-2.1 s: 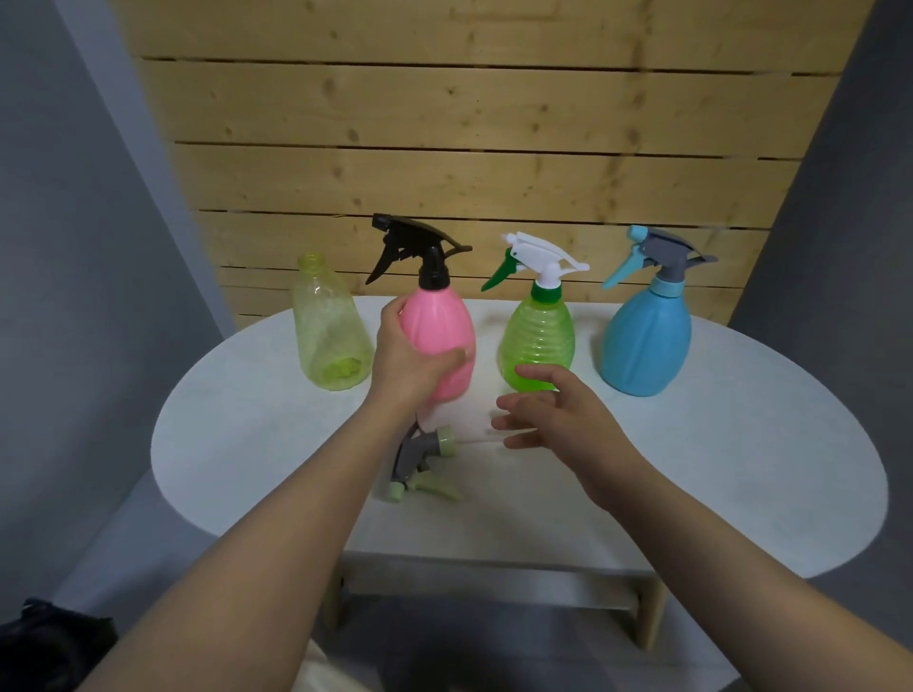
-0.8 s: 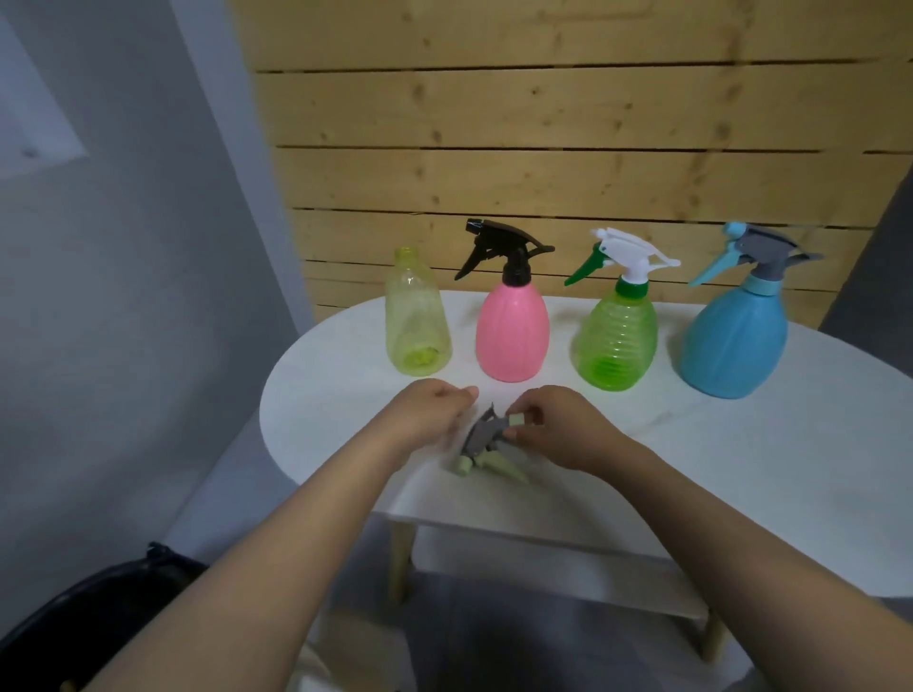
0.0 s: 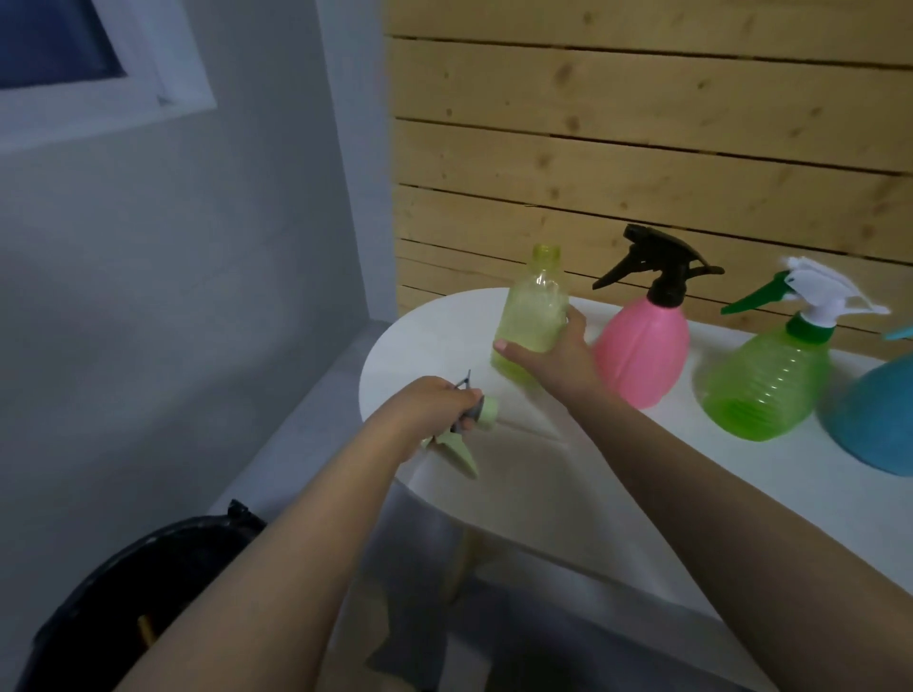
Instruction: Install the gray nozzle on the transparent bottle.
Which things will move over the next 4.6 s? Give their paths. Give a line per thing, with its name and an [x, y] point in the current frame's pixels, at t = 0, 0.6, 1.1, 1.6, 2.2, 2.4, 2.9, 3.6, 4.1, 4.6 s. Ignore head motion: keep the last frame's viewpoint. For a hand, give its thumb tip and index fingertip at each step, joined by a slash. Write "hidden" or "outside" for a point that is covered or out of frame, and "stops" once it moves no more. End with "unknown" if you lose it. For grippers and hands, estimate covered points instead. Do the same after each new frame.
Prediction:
gray nozzle with pale green trigger: [461, 415] [487, 440] [583, 424] [626, 394] [624, 392] [629, 391] [743, 438] [796, 477] [721, 451] [724, 468]
transparent yellowish bottle: [532, 317] [617, 338] outside outside outside outside outside [910, 547] outside [864, 540]
left hand: [478, 388]/[473, 417] [536, 429]/[494, 446] [633, 409]/[594, 430] [660, 374]/[629, 402] [657, 380]/[629, 387] [663, 384]/[629, 387] [792, 473]/[736, 441] [838, 528]/[804, 476] [751, 481]/[739, 467] [758, 514]/[746, 467]
right hand: [497, 341]/[561, 306] [584, 381]/[632, 305] outside outside outside outside [910, 566]/outside [898, 605]/[887, 470] outside outside/[891, 568]

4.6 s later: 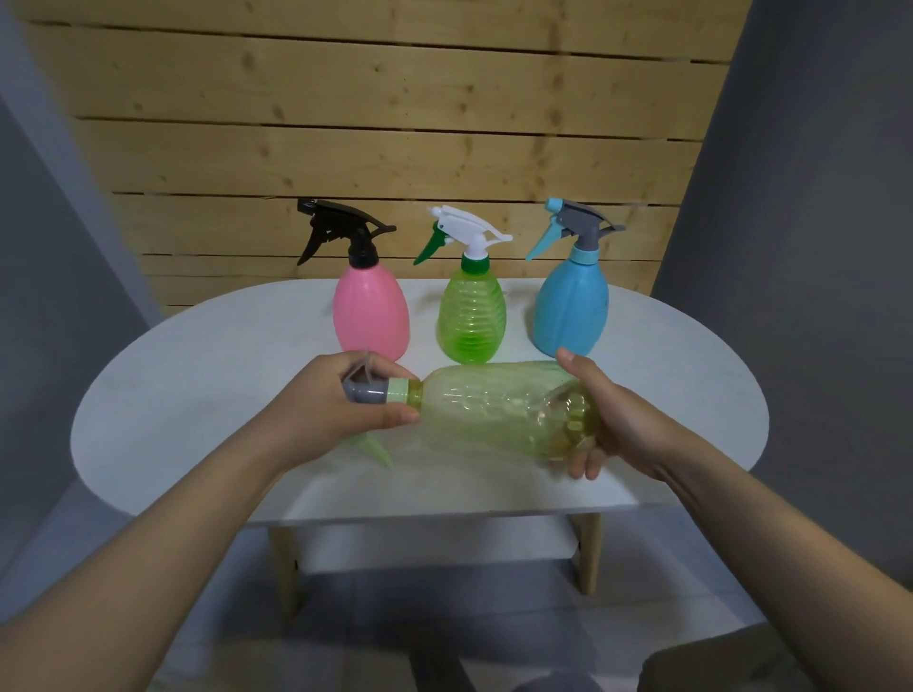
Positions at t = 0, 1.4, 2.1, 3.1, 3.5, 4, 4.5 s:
gray nozzle with pale green trigger: [368, 388] [346, 380] [348, 384] [346, 380] [352, 391] [346, 392] [346, 378]
transparent yellowish bottle: [499, 411] [480, 388] [484, 404] [479, 389] [482, 411] [479, 407] [479, 403]
left hand: [417, 417]/[414, 383] [393, 398]/[392, 372] [394, 412]/[395, 377] [395, 403]/[388, 374] [398, 421]/[392, 383] [392, 423]/[388, 390] [389, 405]/[393, 364]
right hand: [554, 356]/[535, 426] [538, 404]/[523, 341] [536, 366]/[520, 389] [543, 399]/[526, 340] [543, 362]/[511, 417] [532, 388]/[514, 384] [520, 385]/[508, 383]

